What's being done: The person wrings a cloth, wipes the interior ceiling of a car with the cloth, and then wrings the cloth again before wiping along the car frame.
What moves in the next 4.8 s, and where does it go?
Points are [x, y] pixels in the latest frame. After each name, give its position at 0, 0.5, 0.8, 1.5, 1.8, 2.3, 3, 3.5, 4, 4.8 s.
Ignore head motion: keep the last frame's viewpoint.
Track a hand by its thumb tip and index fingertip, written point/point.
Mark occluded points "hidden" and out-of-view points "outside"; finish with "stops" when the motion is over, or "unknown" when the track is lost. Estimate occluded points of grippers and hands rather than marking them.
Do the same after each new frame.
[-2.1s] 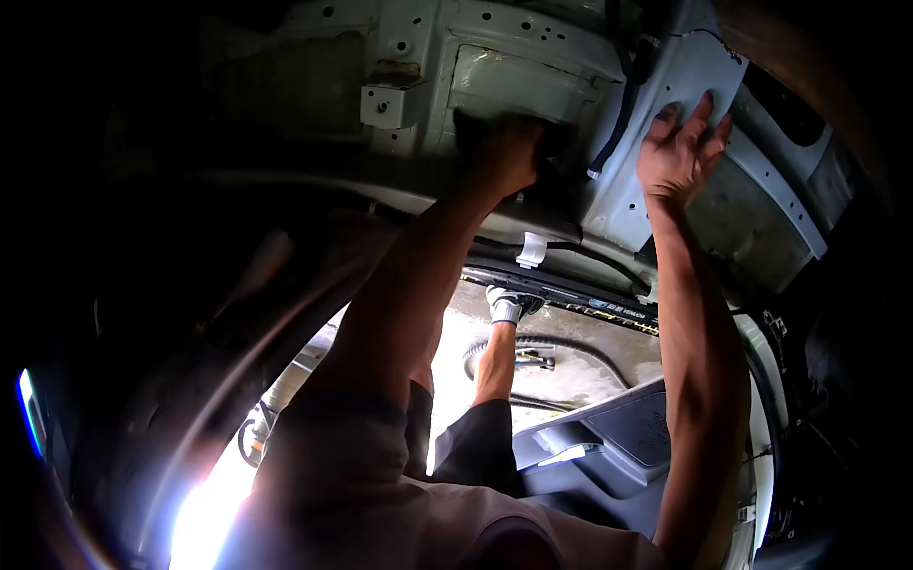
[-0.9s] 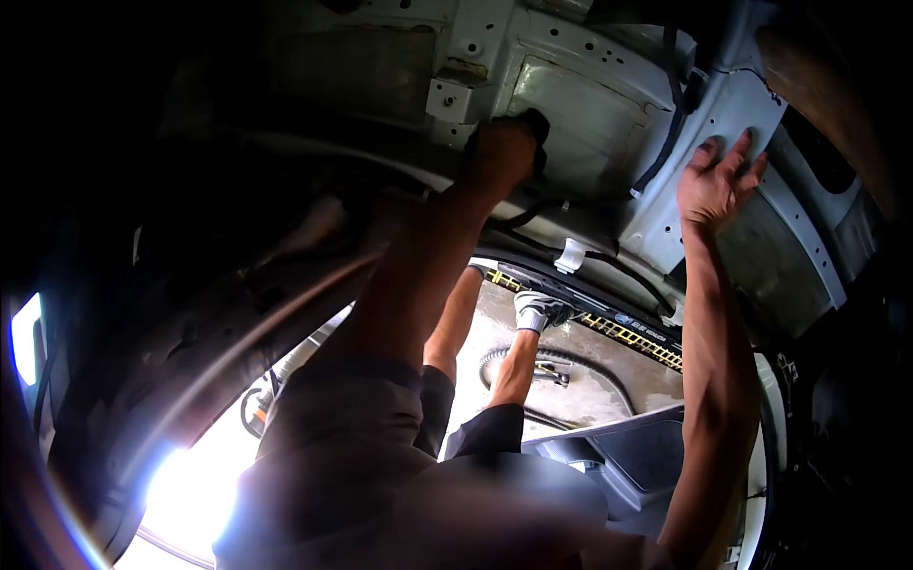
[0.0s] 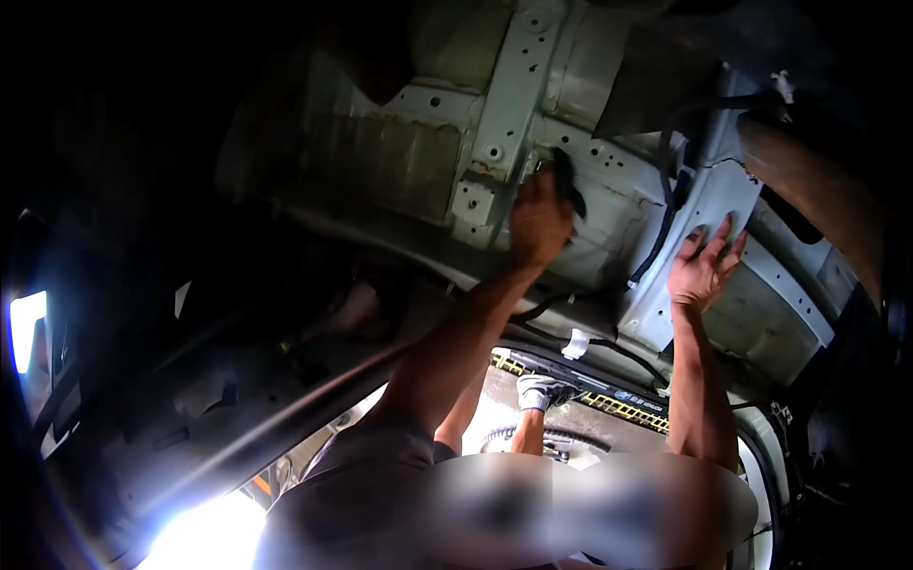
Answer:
dark cleaning cloth: [564, 182] [551, 182] [574, 214] [572, 93] [549, 178] [584, 169] [556, 177] [548, 188] [550, 244] [570, 453]
left hand: [568, 207]/[552, 175] [557, 222]/[543, 186] [572, 252]/[569, 222] [587, 123]/[574, 102] [596, 135]/[592, 114] [654, 179]/[650, 171] [583, 129]/[572, 114] [540, 213]/[544, 200] [547, 260]/[536, 250] [568, 473]/[568, 450]
right hand: [698, 233]/[729, 216] [698, 232]/[730, 215] [697, 231]/[729, 217] [698, 231]/[729, 215] [698, 233]/[730, 215] [695, 232]/[728, 215] [693, 233]/[727, 217] [693, 232]/[725, 218] [695, 232]/[728, 218] [691, 271]/[714, 250]

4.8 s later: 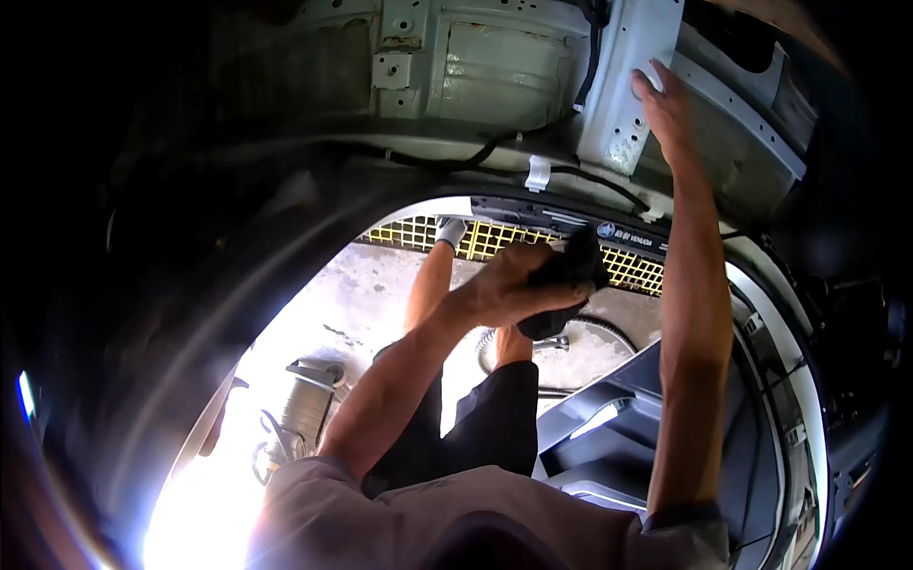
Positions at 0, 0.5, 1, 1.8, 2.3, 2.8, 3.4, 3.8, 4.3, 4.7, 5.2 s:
dark cleaning cloth: [569, 276] [585, 384] [559, 488] outside outside outside outside outside outside outside outside
left hand: [576, 299]/[566, 277] [584, 437]/[588, 415] [515, 518]/[527, 494] [346, 567]/[344, 556] outside outside [313, 553]/[300, 536] outside outside outside outside
right hand: [635, 82]/[652, 62] [591, 358]/[574, 334] [612, 463]/[601, 452] outside outside outside outside outside outside outside outside

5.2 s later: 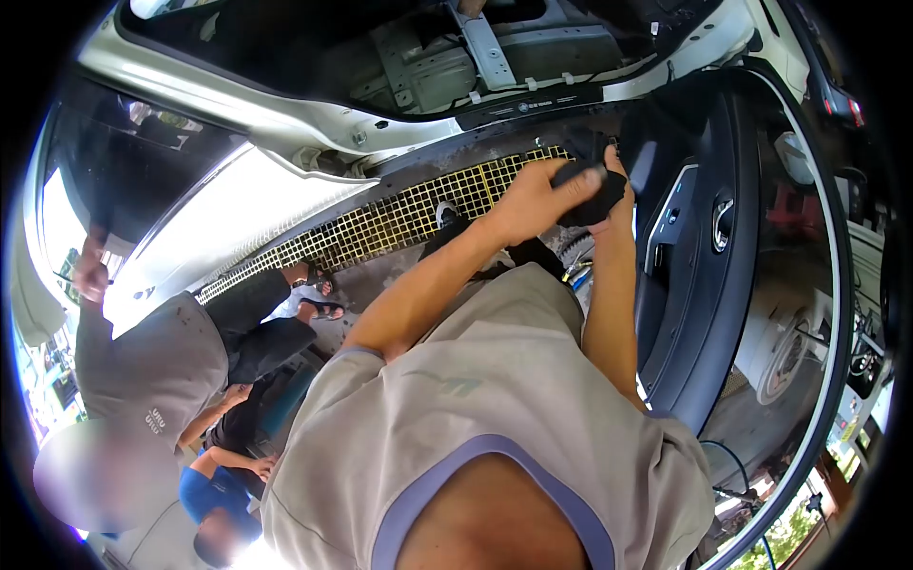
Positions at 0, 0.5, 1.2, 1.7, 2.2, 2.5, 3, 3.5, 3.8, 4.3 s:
dark cleaning cloth: [589, 194] [573, 189] [556, 185] [552, 170] [547, 177] [550, 180] [580, 178] [580, 165] [580, 159] [579, 149]
left hand: [596, 179]/[592, 187] [575, 120]/[577, 116] [580, 131]/[594, 138] [562, 123]/[567, 124] [547, 116]/[582, 114] [571, 129]/[585, 135] [607, 249]/[622, 240] [528, 243]/[540, 234] [561, 202]/[570, 199] [597, 143]/[598, 136]
right hand: [609, 151]/[590, 146] [611, 136]/[581, 137] [585, 125]/[633, 118] [583, 132]/[587, 127] [562, 125]/[572, 128] [586, 130]/[609, 105] [608, 128]/[535, 131] [495, 166]/[486, 186] [529, 143]/[523, 153] [581, 126]/[570, 129]

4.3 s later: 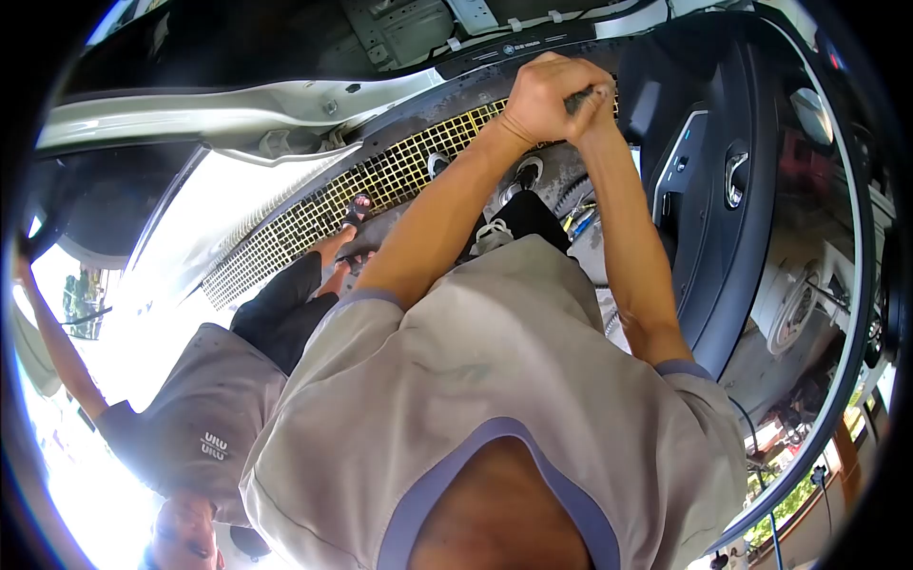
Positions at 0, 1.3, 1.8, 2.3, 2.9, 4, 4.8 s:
dark cleaning cloth: [576, 101] [553, 79] [553, 101] [568, 101] [618, 124] [615, 83] [592, 104]
left hand: [597, 96]/[599, 88] [544, 67]/[548, 70] [545, 79]/[548, 85] [572, 74]/[552, 64] [651, 192]/[672, 184] [633, 72]/[629, 48] [588, 68]/[576, 69]
right hand: [576, 72]/[564, 76] [570, 68]/[568, 67] [571, 87]/[572, 80] [586, 96]/[584, 84] [607, 99]/[564, 133] [613, 85]/[602, 81] [618, 93]/[612, 94]

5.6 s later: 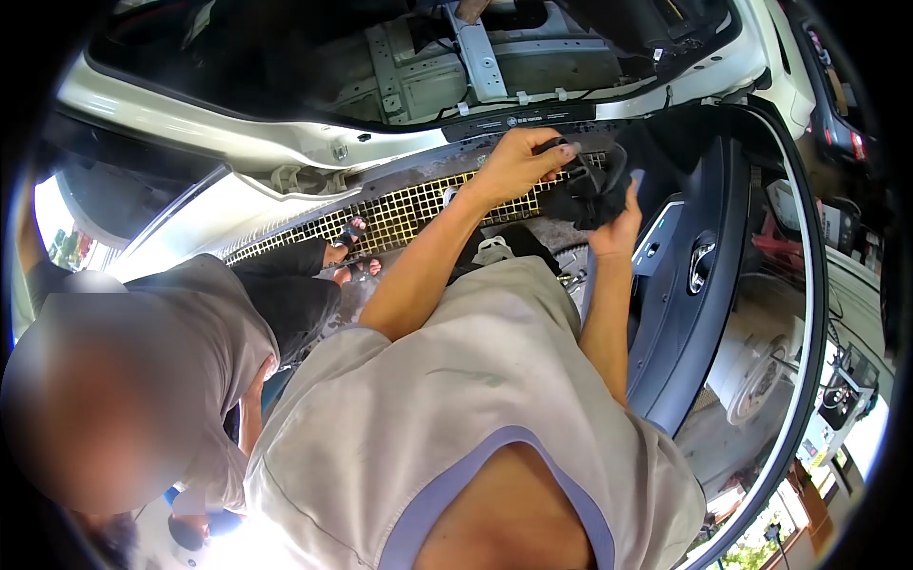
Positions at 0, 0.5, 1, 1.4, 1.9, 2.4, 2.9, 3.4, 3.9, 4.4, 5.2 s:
dark cleaning cloth: [588, 185] [562, 148] [472, 152] [519, 126] [521, 151] [513, 121] [508, 154] [515, 134] [542, 142] [546, 139] [556, 46]
left hand: [573, 150]/[568, 159] [491, 25]/[509, 49] [693, 157]/[670, 152] [501, 33]/[487, 35] [507, 138]/[497, 151] [448, 61]/[469, 62] [470, 135]/[473, 128] [474, 117]/[472, 124] [501, 118]/[504, 124] [524, 143]/[519, 150] [535, 54]/[534, 56]
right hand: [635, 181]/[610, 164] [681, 213]/[667, 196] [548, 161]/[548, 138] [536, 106]/[520, 101] [549, 133]/[541, 135] [585, 150]/[565, 121] [562, 142]/[557, 145] [579, 179]/[578, 164] [587, 166]/[582, 153] [605, 170]/[600, 158] [618, 64]/[621, 59]

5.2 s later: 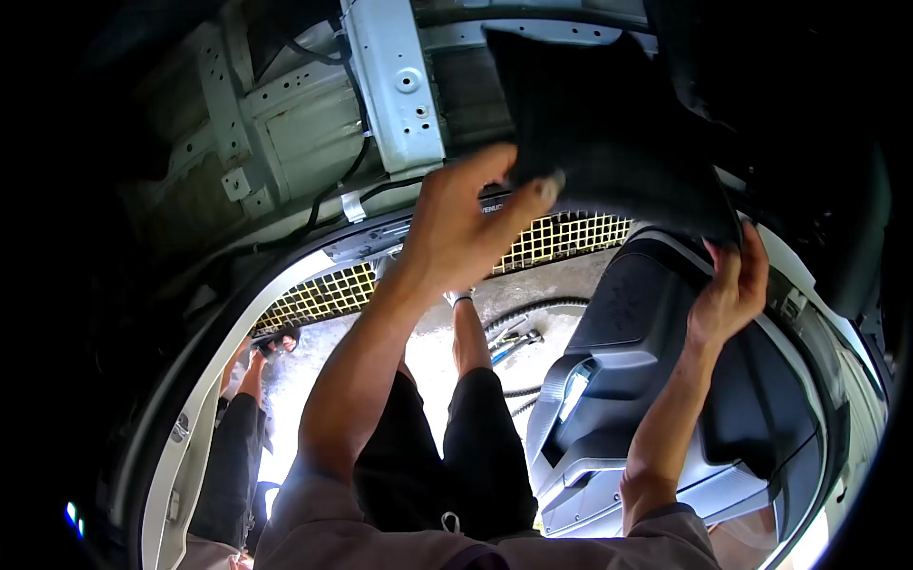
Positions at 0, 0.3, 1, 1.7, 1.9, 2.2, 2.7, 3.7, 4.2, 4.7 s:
dark cleaning cloth: [606, 135] [541, 96] [515, 89] [499, 96] [500, 88] [487, 83] [470, 104] [454, 9] [517, 7] [484, 13]
left hand: [546, 194]/[538, 177] [506, 140]/[493, 140] [473, 91]/[459, 84] [424, 60]/[397, 33] stops
right hand: [732, 244]/[739, 220] [622, 153]/[626, 140] [601, 103]/[603, 97] [526, 100]/[549, 97] [484, 77]/[522, 77] [446, 104]/[464, 77] [480, 110]/[480, 95] [420, 23]/[419, 11] [508, 10]/[514, 4] [447, 32]/[447, 22]

